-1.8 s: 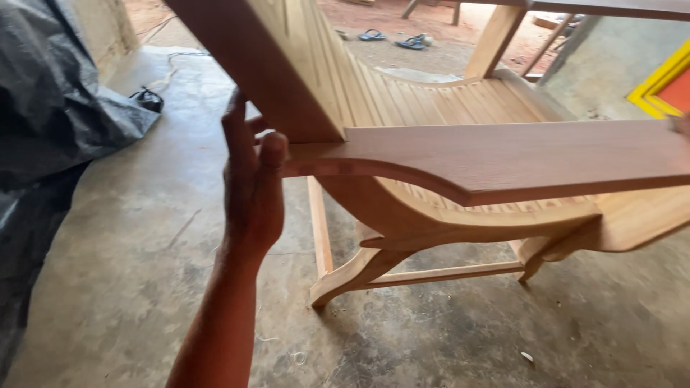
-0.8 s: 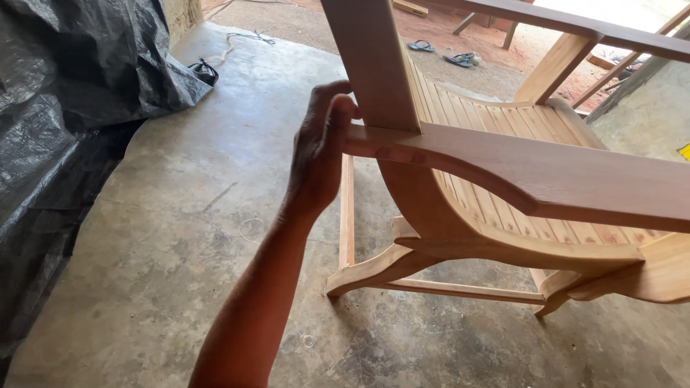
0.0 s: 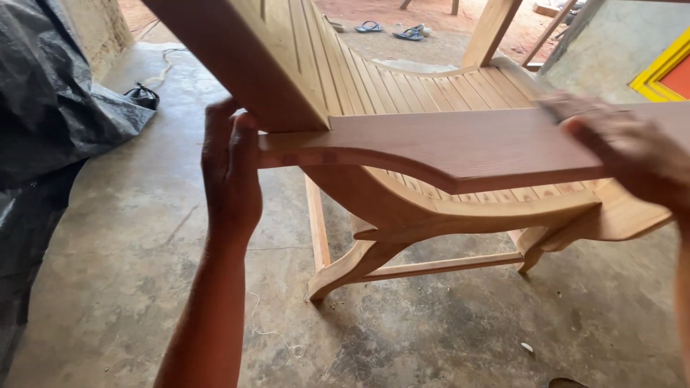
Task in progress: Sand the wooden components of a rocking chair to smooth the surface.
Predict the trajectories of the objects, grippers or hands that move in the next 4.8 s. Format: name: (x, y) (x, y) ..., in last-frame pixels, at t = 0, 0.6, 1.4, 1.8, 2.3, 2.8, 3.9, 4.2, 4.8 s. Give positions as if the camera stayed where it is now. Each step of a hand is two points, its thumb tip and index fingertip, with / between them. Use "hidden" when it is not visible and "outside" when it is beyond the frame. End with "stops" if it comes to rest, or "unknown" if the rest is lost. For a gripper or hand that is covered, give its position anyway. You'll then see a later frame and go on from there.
dark sandpaper piece: (552, 110) (451, 112) (471, 139) (663, 124) (589, 156) (594, 164) (493, 137) (521, 117) (518, 109)
left hand: (245, 116)/(252, 99) (238, 116)/(250, 103) (220, 129)/(241, 136) (217, 129)/(236, 146) (212, 131)/(240, 120) (216, 121)/(235, 143) (246, 125)/(253, 122) (245, 132)/(255, 115) (228, 133)/(243, 108)
right hand: (576, 128)/(548, 108) (458, 145)/(449, 104) (457, 213)/(462, 136) (679, 139)/(654, 125) (538, 215)/(579, 153) (519, 213)/(581, 169) (534, 171)/(517, 176) (529, 141)/(518, 121) (527, 132)/(526, 115)

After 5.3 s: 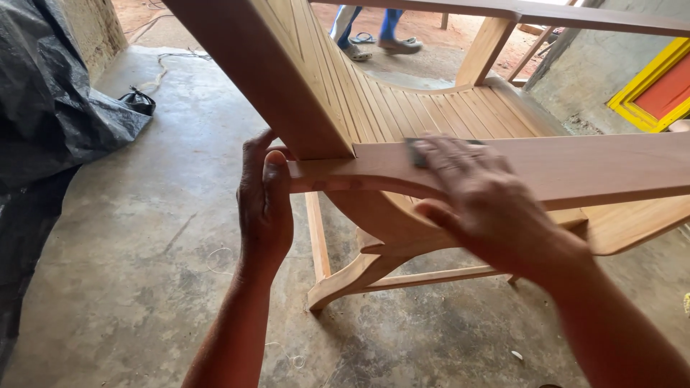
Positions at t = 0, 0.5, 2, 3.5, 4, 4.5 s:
dark sandpaper piece: (431, 152) (385, 164) (541, 168) (567, 165) (469, 159) hidden
left hand: (273, 155)/(282, 128) (274, 155)/(283, 129) (275, 179)/(243, 131) (454, 227)/(425, 163) (452, 217)/(429, 160) (430, 200)/(431, 159)
right hand: (415, 215)/(422, 146) (353, 235)/(373, 154) (522, 221)/(503, 156) (604, 205)/(583, 154) (505, 206)/(496, 170) unknown

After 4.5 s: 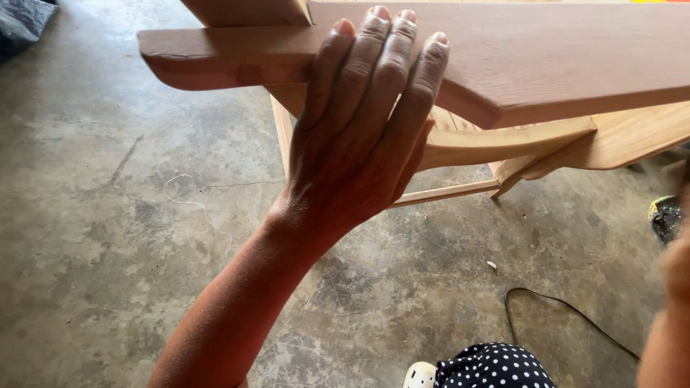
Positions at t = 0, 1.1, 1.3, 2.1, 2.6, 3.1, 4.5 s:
dark sandpaper piece: hidden (450, 294) (448, 286) (457, 151) (465, 157) (510, 151) (447, 149)
left hand: (425, 110)/(432, 42) (432, 84)/(456, 30) (427, 91)/(453, 36) (422, 83)/(453, 38) (437, 80)/(459, 34) (450, 89)/(456, 35) (462, 98)/(459, 27)

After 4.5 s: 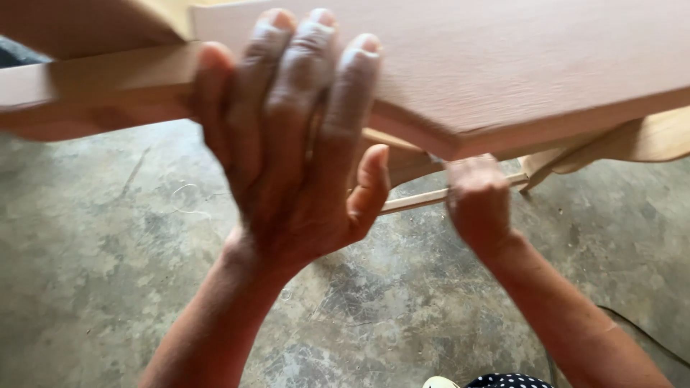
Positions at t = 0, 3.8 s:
dark sandpaper piece: (440, 160) (368, 136)
left hand: (380, 131)/(359, 52) outside
right hand: (458, 157)/(450, 150) (324, 194)/(339, 143)

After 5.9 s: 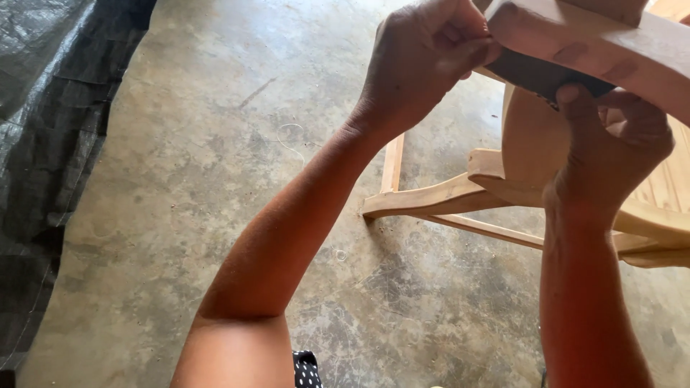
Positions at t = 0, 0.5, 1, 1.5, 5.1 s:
dark sandpaper piece: (548, 75) (560, 80) (560, 87) (558, 84) (537, 173)
left hand: (494, 43)/(482, 40) (512, 56)/(488, 50) (509, 66)/(487, 68) (506, 66)/(489, 60) unknown
right hand: (564, 91)/(586, 99) (575, 92)/(607, 104) (572, 112)/(601, 122) (564, 105)/(599, 122) (532, 179)/(636, 139)

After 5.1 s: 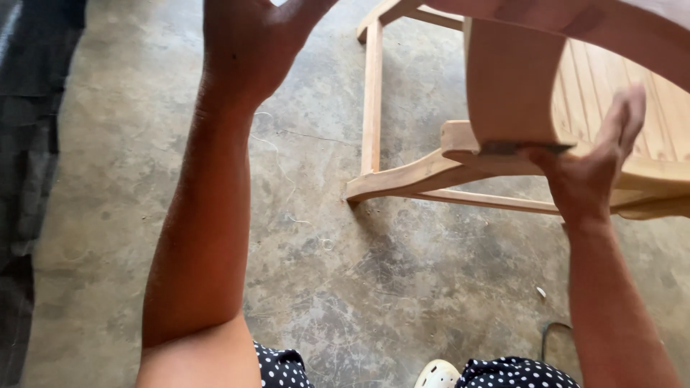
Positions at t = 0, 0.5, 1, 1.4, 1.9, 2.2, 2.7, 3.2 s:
dark sandpaper piece: (526, 148) (506, 164) (510, 165) (510, 168) (508, 169) (509, 172) (523, 172) (583, 206)
right hand: (522, 155)/(628, 101) (500, 167)/(591, 110) (503, 166)/(563, 123) (503, 170)/(559, 133) (502, 172)/(540, 149) (501, 174)/(537, 154) (520, 171)/(546, 160) (577, 206)/(588, 203)

